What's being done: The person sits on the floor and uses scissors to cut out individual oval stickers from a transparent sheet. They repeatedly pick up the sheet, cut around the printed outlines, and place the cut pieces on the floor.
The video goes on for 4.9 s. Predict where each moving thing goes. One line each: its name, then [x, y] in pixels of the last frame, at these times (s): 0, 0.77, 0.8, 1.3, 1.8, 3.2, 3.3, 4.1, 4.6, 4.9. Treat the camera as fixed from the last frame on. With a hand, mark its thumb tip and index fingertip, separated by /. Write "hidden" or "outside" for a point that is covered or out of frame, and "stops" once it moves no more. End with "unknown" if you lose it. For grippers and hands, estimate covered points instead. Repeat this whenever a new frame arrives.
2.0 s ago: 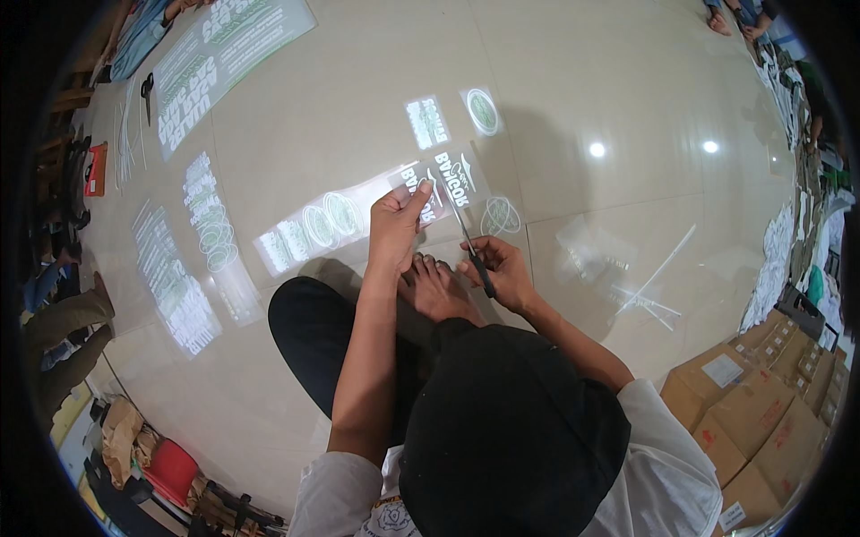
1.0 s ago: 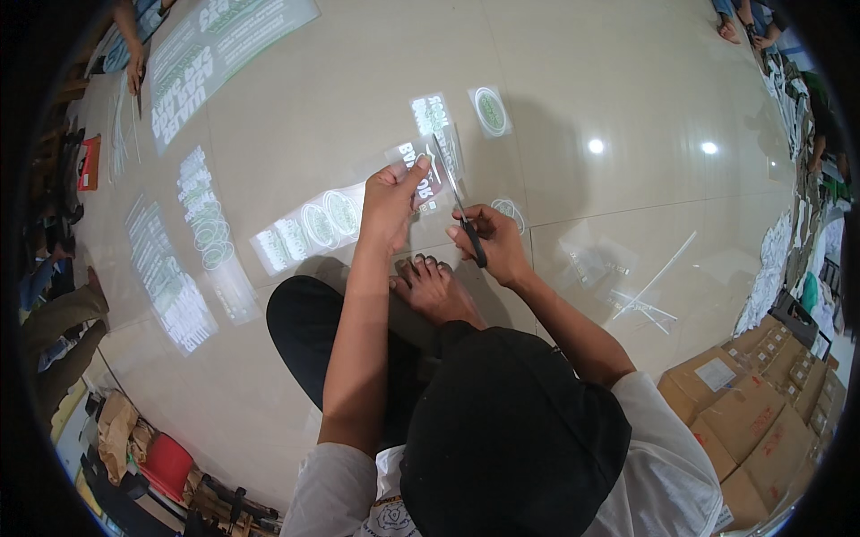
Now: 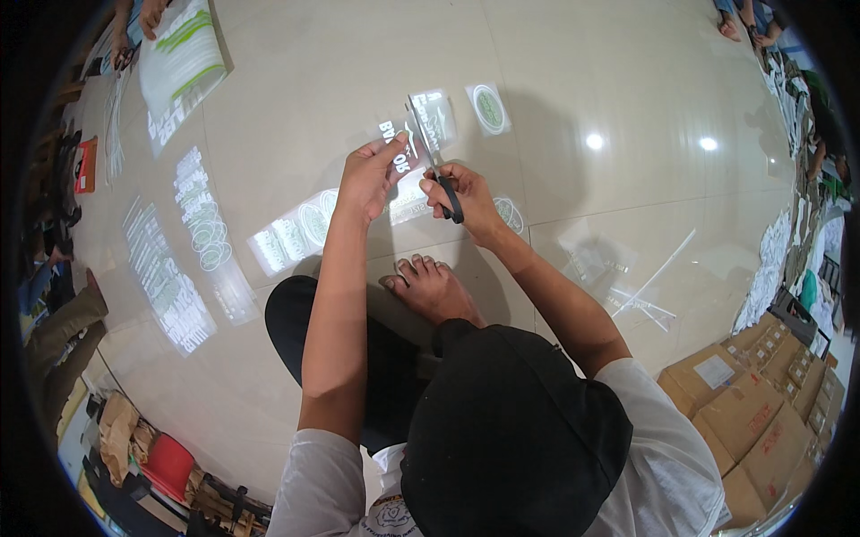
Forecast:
black-handled scissors: [439, 176] [437, 163] [437, 162] [468, 146] [487, 161] [539, 263] [543, 263] [555, 268] [566, 271] [567, 276]
clear BANGOR logo sticker: [399, 146] [402, 142] [403, 141] [406, 159] [437, 185] [526, 186] [531, 188] [552, 193] [561, 215] [564, 227]
left hand: [402, 135]/[407, 142] [408, 131]/[412, 136] [408, 130]/[412, 135] [420, 149]/[421, 154] [441, 173]/[434, 171] [523, 182]/[526, 183] [530, 184]/[534, 185] [553, 188]/[558, 192] [561, 210]/[565, 215] [567, 223]/[569, 226]
right hand: [423, 183]/[427, 180] [421, 170]/[427, 170] [421, 169]/[427, 169] [444, 157]/[457, 145] [464, 180]/[473, 160] [524, 274]/[527, 255] [528, 276]/[531, 257] [541, 278]/[544, 265] [552, 278]/[556, 264] [553, 280]/[556, 271]

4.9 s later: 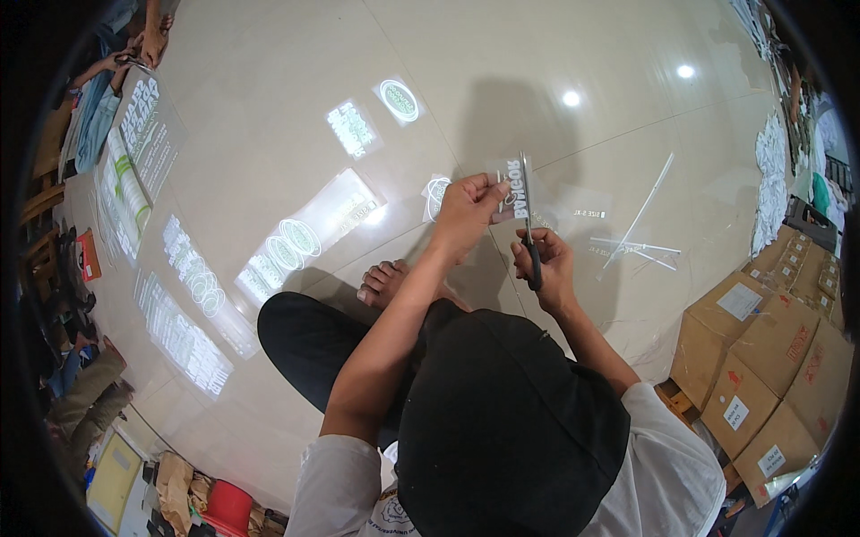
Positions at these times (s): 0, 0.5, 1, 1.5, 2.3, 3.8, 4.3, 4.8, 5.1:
black-handled scissors: [529, 238] [536, 241] [549, 228] [540, 228] [528, 228] [456, 181] [382, 175] [445, 137] [465, 137]
clear BANGOR logo sticker: [509, 189] [520, 210] [390, 146] [354, 126] stops
oval sticker: [438, 197] [438, 197] [438, 197] [438, 197] [410, 143] [398, 100] stops
transparent printed sticker strip: [306, 236] [306, 236] [306, 236] [306, 236] [306, 236] [312, 232] [318, 235] [373, 247] [355, 204]
left hand: [506, 184]/[513, 186] [516, 204]/[523, 208] [385, 149]/[386, 161] [384, 162]/[361, 139] [431, 164]/[424, 128] [344, 212]/[328, 192] [339, 206]/[338, 198] [339, 239]/[359, 221] [373, 248]/[387, 178]
right hand: [513, 246]/[518, 236] [522, 247]/[527, 243] [535, 233]/[538, 229] [526, 239]/[531, 229] [513, 240]/[519, 227] [442, 200]/[456, 177] [379, 204]/[391, 168] [425, 159]/[440, 137] [436, 155]/[455, 135]

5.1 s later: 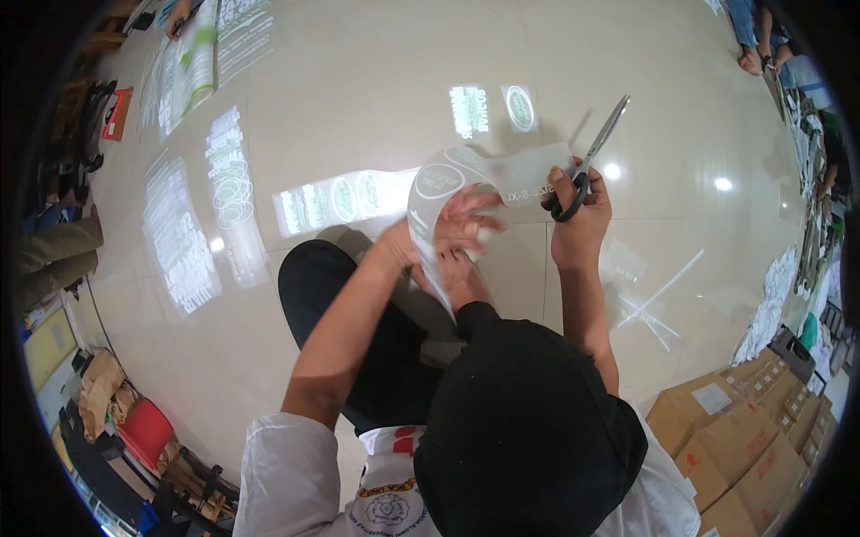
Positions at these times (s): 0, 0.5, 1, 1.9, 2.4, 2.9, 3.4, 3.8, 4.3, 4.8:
black-handled scissors: [583, 166] [604, 187] [660, 247] [562, 290] [563, 291] [560, 291] [566, 293] [572, 292] [594, 250] [607, 196]
transparent printed sticker strip: [450, 179] [479, 194] [568, 203] [558, 224] [561, 225] [566, 226] [569, 239] [569, 249] [558, 229] [529, 180]
clear film offcut: hidden hidden hidden hidden hidden hidden hidden [613, 276] [606, 231] [614, 179]
left hand: [479, 223]/[499, 169] [456, 205]/[475, 152] [544, 192]/[556, 177] [553, 218]/[567, 208] [551, 217]/[565, 207] [557, 218]/[571, 208] [564, 233]/[576, 227] [566, 246]/[577, 243] [553, 229]/[563, 225] [525, 182]/[529, 175]
right hand: [557, 170]/[571, 161] [572, 188]/[596, 175] [645, 246]/[653, 237] [552, 301]/[553, 286] [552, 301]/[553, 284] [548, 301]/[552, 287] [555, 299]/[558, 289] [562, 295]/[564, 290] [577, 252]/[584, 244] [597, 210]/[619, 196]

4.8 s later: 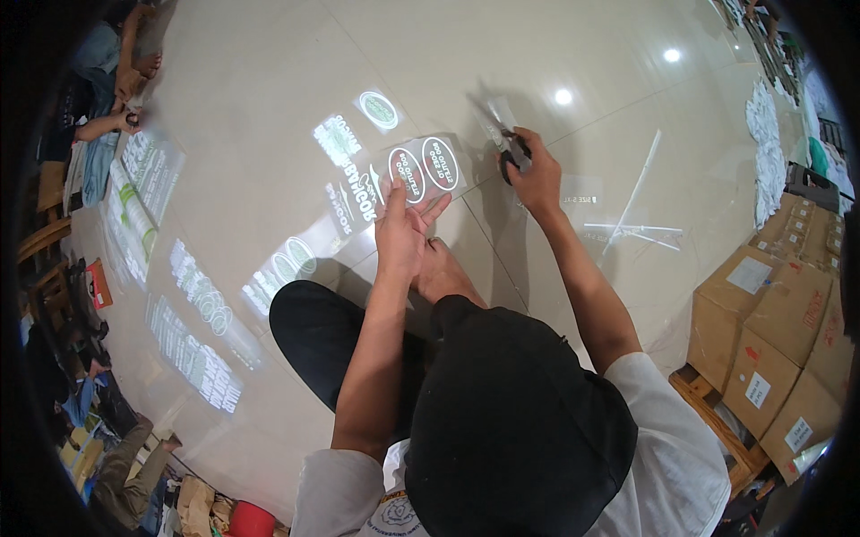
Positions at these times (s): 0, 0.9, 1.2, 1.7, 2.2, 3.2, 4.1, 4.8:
black-handled scissors: [508, 137] [461, 246] [460, 239] [460, 239] [467, 234] [463, 213] [474, 165] [455, 233]
transparent printed sticker strip: [390, 181] [387, 184] [393, 186] [395, 186] [399, 189] [409, 184] [422, 173] [382, 167]
clear film offcut: [501, 118] [555, 157] stops
oval sticker: hidden hidden hidden hidden hidden [436, 151] [433, 121] [433, 121]
left hand: [400, 180]/[410, 167] [386, 182]/[400, 159] [389, 188]/[405, 167] [391, 186]/[407, 165] [405, 191]/[423, 172] [419, 182]/[434, 170] [409, 179]/[426, 159] [383, 169]/[392, 145]
right hand: [506, 156]/[520, 129] [453, 271]/[458, 248] [449, 259]/[452, 237] [449, 258]/[454, 238] [452, 248]/[459, 230] [451, 222]/[462, 215] [455, 181]/[470, 166] [444, 253]/[450, 228]

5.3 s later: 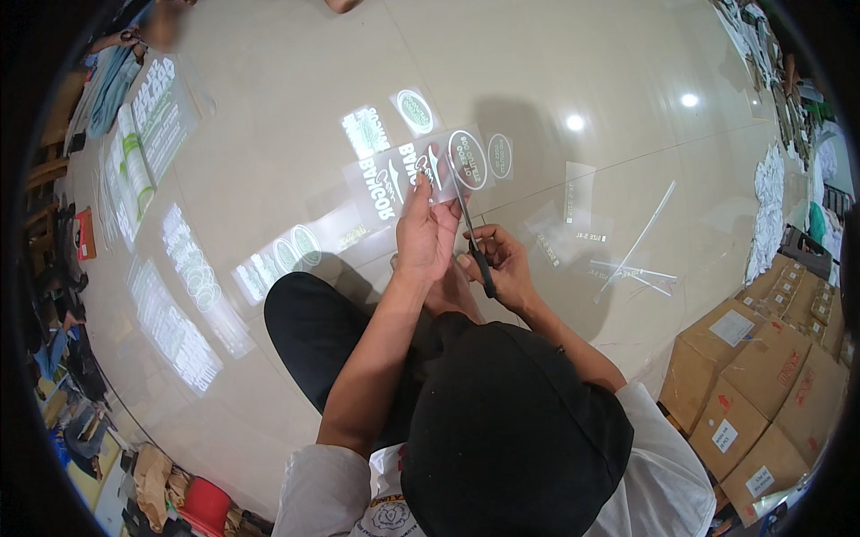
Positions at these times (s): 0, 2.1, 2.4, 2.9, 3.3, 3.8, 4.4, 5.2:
black-handled scissors: [473, 246] [491, 196] [514, 167] [513, 153] [477, 257] [467, 247] [437, 237] [399, 219]
transparent printed sticker strip: [419, 173] [442, 163] [432, 174] [430, 158] [432, 154] [426, 167] [390, 157] [350, 164]
oval sticker: [466, 160] [499, 144] stops
left hand: [419, 176]/[435, 153] [454, 166]/[467, 165] [452, 178]/[464, 167] [423, 168]/[439, 148] [423, 163]/[434, 139] [415, 179]/[429, 152] [374, 171]/[390, 146] [341, 176]/[356, 161]
right hand: [461, 259]/[467, 236] [481, 202]/[487, 202] [488, 182]/[500, 165] [489, 168]/[504, 147] [460, 272]/[469, 246] [453, 264]/[460, 241] [425, 253]/[433, 230] [386, 233]/[397, 216]

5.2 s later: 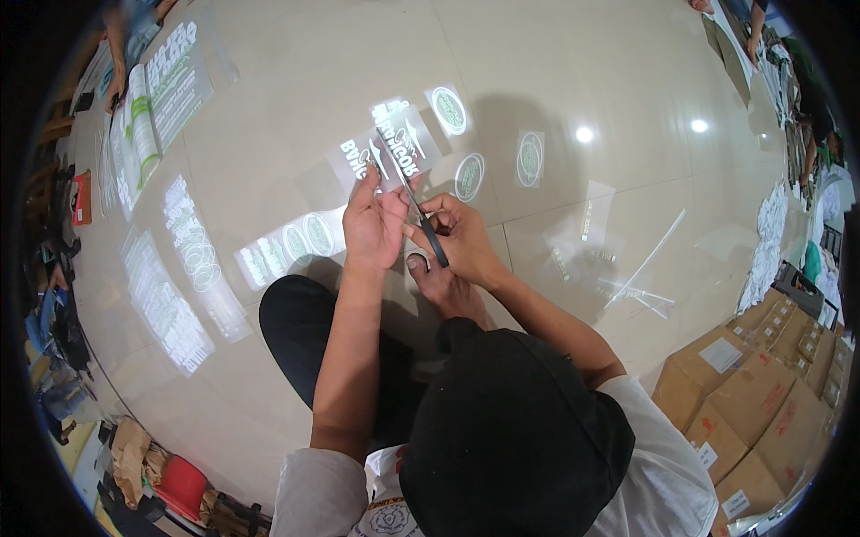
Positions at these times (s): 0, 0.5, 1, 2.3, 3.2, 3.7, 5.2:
black-handled scissors: [423, 219] [417, 211] [413, 199] [438, 178] [524, 193] [528, 277] [550, 277]
transparent printed sticker strip: [379, 156] [378, 151] [373, 151] [354, 154] [477, 183] [503, 188] [544, 223]
left hand: [369, 168]/[386, 153] [365, 164]/[381, 150] [368, 159]/[384, 150] [362, 159]/[375, 144] [479, 199]/[484, 194] [502, 192]/[507, 196] [546, 227]/[545, 232]
right hand: [409, 232]/[421, 215] [402, 222]/[414, 207] [401, 212]/[414, 202] [421, 193]/[434, 179] [496, 200]/[517, 187] [514, 294]/[522, 271] [536, 287]/[543, 276]

